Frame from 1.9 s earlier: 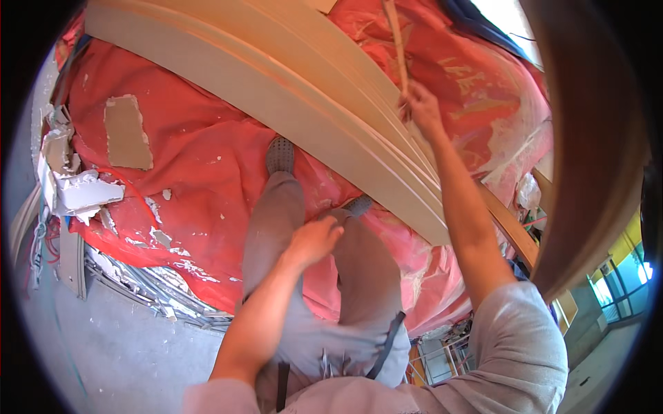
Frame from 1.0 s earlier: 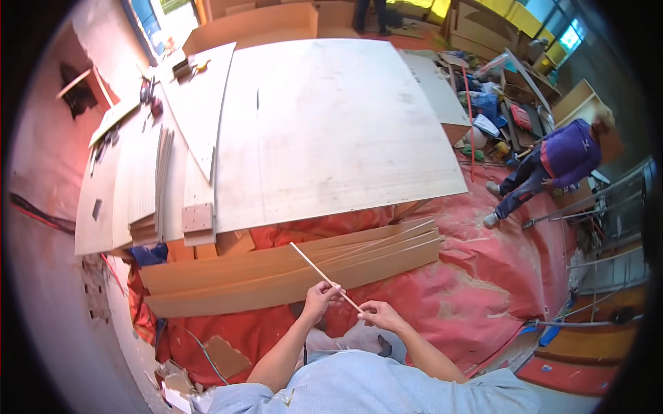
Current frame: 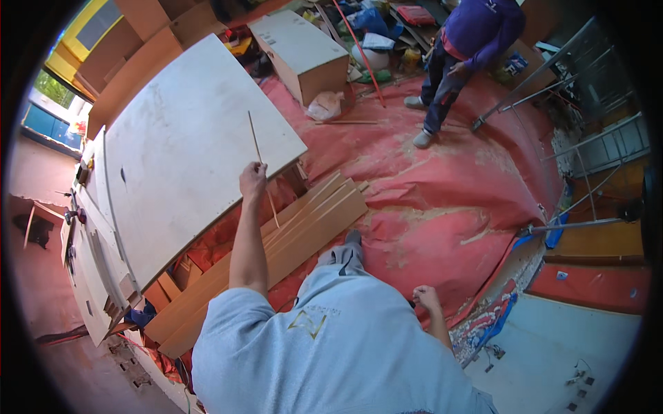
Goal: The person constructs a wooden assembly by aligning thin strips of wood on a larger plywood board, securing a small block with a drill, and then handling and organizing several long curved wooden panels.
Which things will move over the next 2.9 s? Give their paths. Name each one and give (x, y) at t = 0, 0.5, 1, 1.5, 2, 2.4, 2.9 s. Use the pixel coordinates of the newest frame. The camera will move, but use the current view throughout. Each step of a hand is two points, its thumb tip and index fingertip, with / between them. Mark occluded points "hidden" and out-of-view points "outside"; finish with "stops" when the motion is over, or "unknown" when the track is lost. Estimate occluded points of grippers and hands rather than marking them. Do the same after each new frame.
thin wooden strip: (262, 170) (269, 150) (265, 155) (264, 138) (253, 125) stops
left hand: (265, 164)/(261, 166) (270, 167)/(254, 168) (262, 178)/(246, 182) (276, 181)/(249, 184) (275, 169)/(253, 176) (274, 164)/(256, 176) (264, 149)/(253, 165)
right hand: (415, 290)/(412, 292) (438, 271)/(434, 272) (429, 190)/(427, 193) (403, 101)/(406, 104) (371, 117)/(377, 121) (310, 58)/(313, 61) (322, 88)/(324, 89)

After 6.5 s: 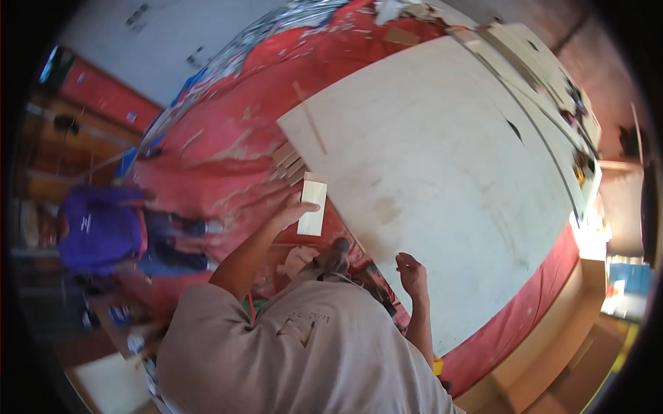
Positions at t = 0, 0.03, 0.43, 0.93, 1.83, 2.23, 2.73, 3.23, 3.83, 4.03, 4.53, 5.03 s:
thin wooden strip: (311, 118) (311, 118) (311, 118) (290, 121) (267, 99) (273, 61) (290, 28) (295, 49) (331, 48) (333, 59) (311, 68) (350, 56)
small rectangular wooden block: (312, 205) (302, 209) (277, 301) (213, 238) (192, 158) (187, 128) (229, 63) (269, 37) (307, 27) (326, 23) (378, 36) (400, 29)
left hand: (318, 210)/(317, 202) (306, 219)/(305, 210) (284, 312)/(279, 302) (235, 236)/(233, 233) (201, 193)/(202, 190) (191, 126)/(192, 125) (230, 65)/(234, 63) (269, 40)/(274, 40) (304, 28)/(309, 29) (323, 24)/(327, 25) (379, 37)/(384, 41) (400, 32)/(410, 38)
right hand: (395, 258)/(396, 257) (396, 257)/(398, 255) (371, 213)/(375, 210) (311, 147)/(321, 142) (260, 110)/(266, 118) (258, 66)/(257, 70) (270, 28)/(270, 28) (276, 43)/(277, 47) (321, 32)/(324, 35) (327, 40)/(331, 43) (320, 54)/(322, 59) (360, 41)/(362, 47)

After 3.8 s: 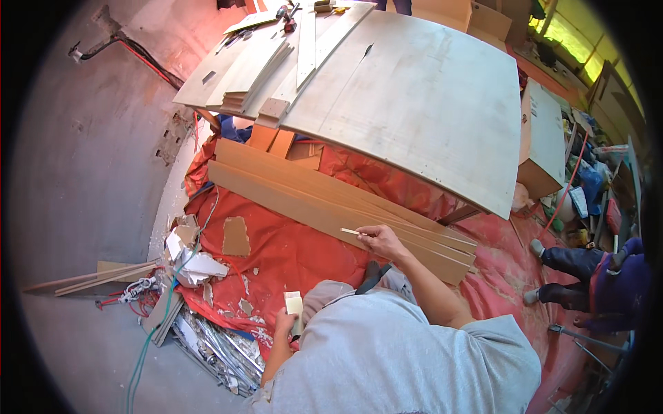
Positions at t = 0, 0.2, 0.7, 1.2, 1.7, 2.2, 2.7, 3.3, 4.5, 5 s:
thin wooden strip: (357, 233) (373, 220) (399, 233) (363, 186) (359, 99) (352, 80) (351, 72) (358, 63) (355, 72) (355, 72)
small rectangular wooden block: (294, 310) (279, 285) (291, 198) (292, 155) (316, 125) (335, 111) stops
left hand: (296, 316)/(290, 310) (281, 291)/(278, 288) (290, 200)/(291, 195) (292, 160)/(295, 149) (311, 132)/(315, 127) (341, 97)/(340, 96) (345, 81)/(346, 78) (353, 74)/(353, 72) unknown
right hand: (356, 240)/(353, 239) (365, 227)/(365, 222) (398, 220)/(403, 215) (362, 175)/(369, 170) (358, 75)/(367, 70) (356, 69)/(363, 70) (374, 67)/(380, 64) (375, 69)/(380, 66) unknown

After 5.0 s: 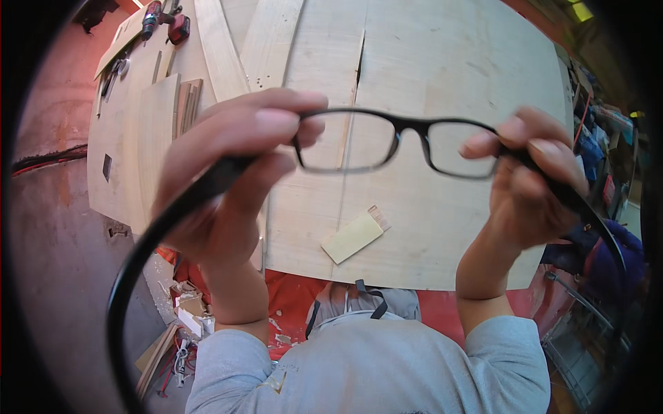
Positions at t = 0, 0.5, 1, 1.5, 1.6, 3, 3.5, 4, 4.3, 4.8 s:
thin wooden strip: (355, 93) (355, 93) (355, 93) (355, 93) (355, 93) (338, 51) (378, 72) (377, 70) (361, 58) (340, 56)
small rectangular wooden block: (354, 236) (354, 236) (364, 221) (400, 150) (401, 127) (374, 62) stops
left hand: (272, 164)/(273, 109) (233, 386)/(146, 326) (360, 245)/(347, 218) (400, 176)/(389, 152) (399, 151)/(392, 133) (358, 66)/(360, 63) (350, 66)/(354, 58) (351, 65)/(353, 57) (353, 66)/(356, 58) (358, 66)/(361, 58)
right hand: (528, 185)/(522, 134) (587, 351)/(581, 363) (375, 208)/(380, 197) (402, 158)/(415, 149) (406, 133)/(416, 126) (378, 51)/(391, 42) (371, 52)/(382, 50) (371, 53)/(382, 50) (371, 55)/(383, 49) (374, 55)/(388, 49)

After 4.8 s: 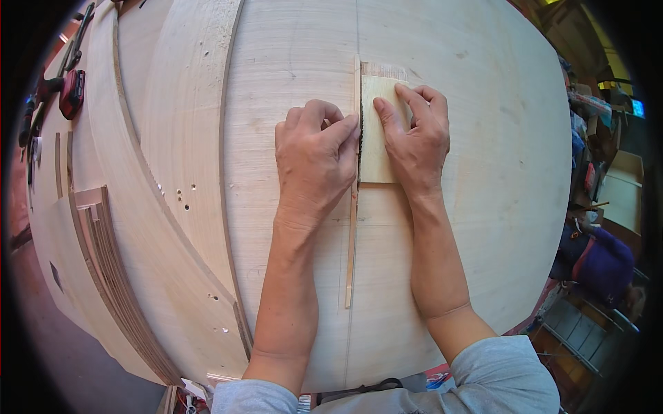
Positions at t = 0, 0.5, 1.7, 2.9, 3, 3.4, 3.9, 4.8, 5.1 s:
thin wooden strip: (355, 182) (351, 182) (344, 183) (331, 183) (333, 182) (345, 183) (357, 187) (348, 207) (348, 187)
small rectangular wooden block: (382, 124) (377, 125) (372, 124) (368, 119) (368, 117) (372, 120) (388, 123) (405, 116) (404, 116)
left hand: (352, 131)/(357, 116) (351, 133)/(354, 120) (347, 133)/(347, 118) (334, 124)/(333, 111) (336, 124)/(333, 111) (343, 125)/(340, 113) (359, 137)/(353, 119) (355, 115)/(357, 114) (295, 86)/(297, 82)
right hand: (377, 105)/(398, 91) (367, 112)/(393, 91) (365, 116)/(384, 93) (365, 105)/(377, 104) (364, 106)/(376, 105) (368, 108)/(383, 97) (376, 111)/(395, 92) (392, 103)/(407, 83) (392, 101)/(409, 81)

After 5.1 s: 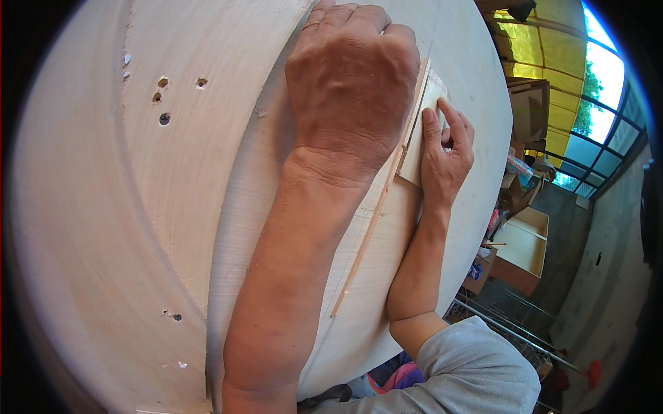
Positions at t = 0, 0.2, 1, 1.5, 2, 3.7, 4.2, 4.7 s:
thin wooden strip: (387, 186) (387, 186) (370, 183) stops
small rectangular wooden block: (423, 129) (422, 129) (414, 129) (413, 127) (411, 128) stops
left hand: (390, 45)/(385, 41) (405, 61)/(397, 62) (393, 113)/(401, 108) (388, 108)/(395, 104) (388, 113)/(398, 106) (387, 113)/(395, 105) (386, 114)/(394, 107) (393, 120)/(403, 111)
right hand: (423, 112)/(441, 102) (423, 113)/(440, 102) (415, 113)/(434, 105) (412, 113)/(432, 102) stops

